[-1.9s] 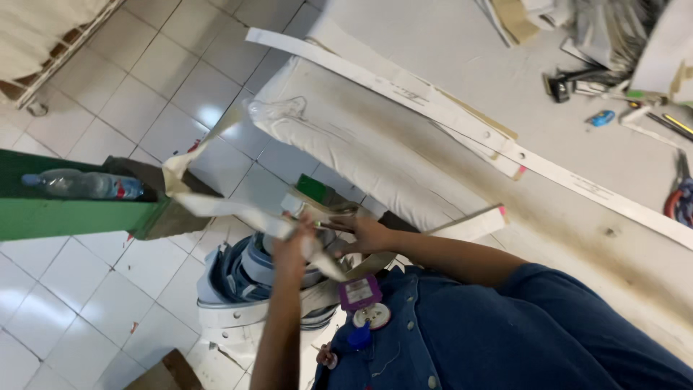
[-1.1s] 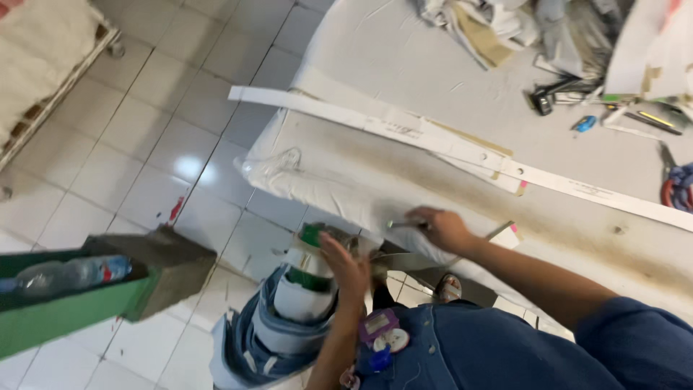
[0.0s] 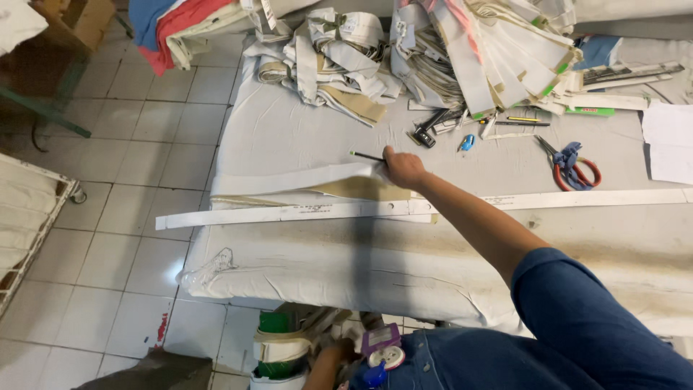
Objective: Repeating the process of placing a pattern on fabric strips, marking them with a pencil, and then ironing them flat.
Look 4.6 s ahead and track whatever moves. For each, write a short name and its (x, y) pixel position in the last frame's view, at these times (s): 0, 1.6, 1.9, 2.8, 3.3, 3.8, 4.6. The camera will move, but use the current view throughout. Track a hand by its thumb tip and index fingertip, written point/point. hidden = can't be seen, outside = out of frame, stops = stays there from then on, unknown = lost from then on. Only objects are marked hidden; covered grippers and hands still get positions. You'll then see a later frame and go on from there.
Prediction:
black pencil with green tip: (371, 158) outside (690, 264) outside (678, 281) (675, 283) (562, 208)
white fabric strip with pink tag: (314, 177) (449, 199) (440, 261) (395, 264) (407, 257) (401, 266) (402, 259)
right hand: (382, 176)/(389, 167) (684, 184)/(692, 189) (667, 273)/(674, 274) outside/(683, 256) (674, 271)/(626, 261) (675, 276)/(629, 263) (552, 209)/(552, 196)

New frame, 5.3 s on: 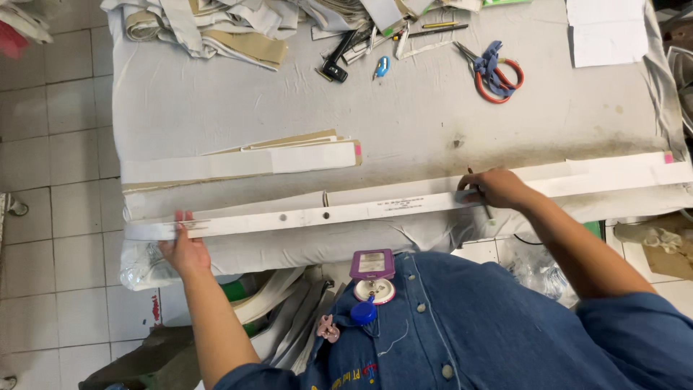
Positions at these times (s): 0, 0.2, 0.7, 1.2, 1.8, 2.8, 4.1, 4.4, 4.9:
black pencil with green tip: (481, 196) (429, 196) (400, 200) (368, 193) (371, 196) (619, 158) outside outside outside
long white paper pattern with holes: (305, 218) (309, 217) (311, 215) (322, 203) (327, 205) (336, 201) (457, 185) (314, 209) (314, 209)
left hand: (181, 227)/(158, 235) (195, 235)/(160, 259) (253, 218)/(222, 209) (318, 210)/(319, 203) (311, 211)/(302, 205) (352, 207)/(334, 199) (613, 187)/(628, 171) (616, 187)/(628, 173) (599, 187)/(600, 176)
right hand: (473, 205)/(461, 191) (432, 210)/(425, 194) (397, 208)/(390, 199) (370, 207)/(367, 195) (373, 208)/(374, 199) (615, 168)/(619, 160) (692, 170)/(680, 163) outside outside

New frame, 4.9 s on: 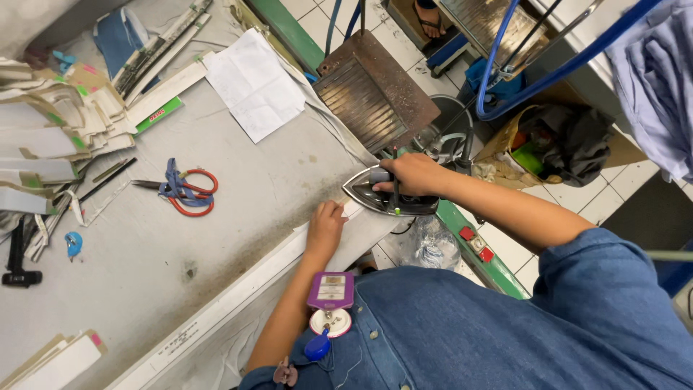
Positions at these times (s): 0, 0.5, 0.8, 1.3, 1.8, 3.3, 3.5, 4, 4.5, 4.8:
black pencil with green tip: (395, 182) (359, 207) (318, 236) (293, 245) (183, 343) outside outside outside outside outside
steam iron with hose: (392, 192) (354, 209) (317, 237) (295, 250) (183, 340) outside outside outside outside outside
left hand: (347, 226)/(343, 215) (291, 265)/(276, 249) (275, 275)/(275, 275) (257, 291)/(258, 291) (150, 369)/(154, 373) outside outside outside outside outside
right hand: (375, 195)/(386, 182) (344, 231)/(345, 207) (307, 255)/(310, 232) (281, 272)/(287, 248) (172, 371)/(182, 340) outside outside outside outside outside

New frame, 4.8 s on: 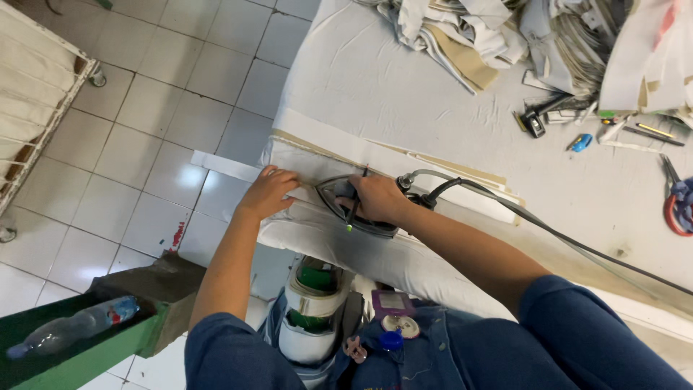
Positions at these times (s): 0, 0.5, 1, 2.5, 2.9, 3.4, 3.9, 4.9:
black pencil with green tip: (356, 199) (284, 173) (416, 217) hidden outside (565, 267) (341, 224) (532, 287)
steam iron with hose: (361, 203) (298, 183) (415, 226) outside outside stops
left hand: (297, 206)/(300, 193) (239, 219)/(224, 205) (321, 208)/(326, 180) (611, 325)/(623, 314) (507, 271)/(510, 257) (321, 213)/(327, 207) (304, 200)/(310, 199) (456, 268)/(466, 252)
right hand: (344, 209)/(357, 194) (279, 183)/(289, 167) (394, 224)/(409, 213) outside outside (549, 255)/(538, 245) (321, 225)/(320, 217) (506, 287)/(502, 281)

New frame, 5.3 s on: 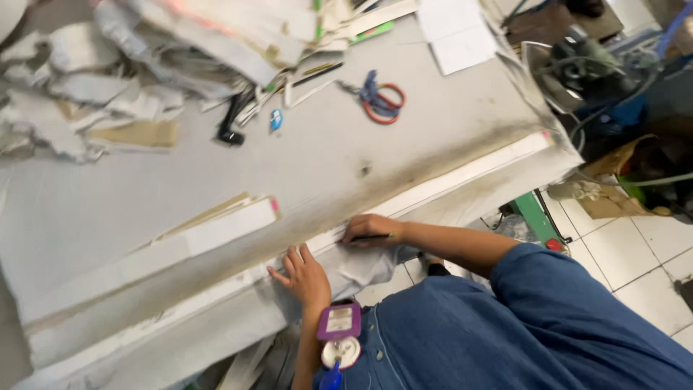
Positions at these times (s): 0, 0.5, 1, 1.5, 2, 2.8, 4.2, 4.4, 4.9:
black pencil with green tip: (365, 238) (487, 180) (535, 157) (560, 146) (584, 161) (567, 148) (532, 170) (531, 171) (526, 177)
left hand: (312, 271)/(306, 259) (434, 208)/(441, 197) (487, 178)/(496, 170) (509, 163)/(517, 157) (508, 165)/(519, 152) (508, 170)/(520, 155) (303, 274)/(280, 264) (303, 273)/(281, 263) (268, 284)/(236, 290)
right hand: (351, 257)/(345, 255) (470, 196)/(465, 196) (516, 172)/(513, 168) (541, 160)/(538, 155) (555, 154)/(555, 146) (538, 146)/(541, 144) (527, 162)/(522, 157) (530, 165)/(521, 157) (525, 169)/(514, 160)

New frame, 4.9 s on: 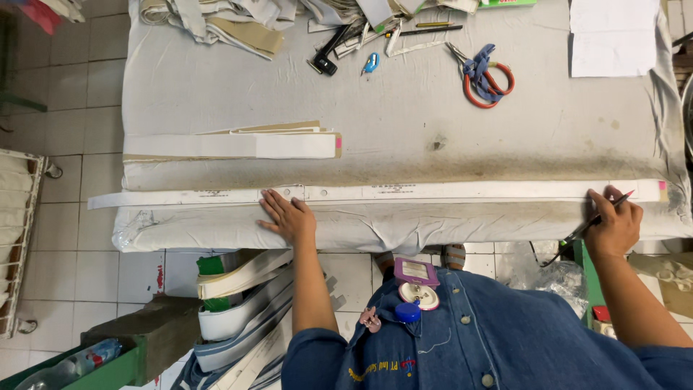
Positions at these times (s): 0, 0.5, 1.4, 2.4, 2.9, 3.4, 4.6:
black pencil with green tip: (596, 219) (594, 219) (660, 227) (659, 217) (680, 214) (637, 198) (440, 188)
left hand: (296, 203)/(268, 195) (293, 208)/(268, 196) (579, 200)/(600, 196) (590, 194)/(612, 190) (577, 198)/(600, 179) (576, 192)/(584, 187) (370, 201)/(366, 186)
right hand: (600, 210)/(592, 195) (610, 217)/(593, 192) (653, 209)/(655, 201) (629, 201)/(636, 200) (643, 195)/(650, 190) (601, 195)/(607, 194) (406, 204)/(405, 198)

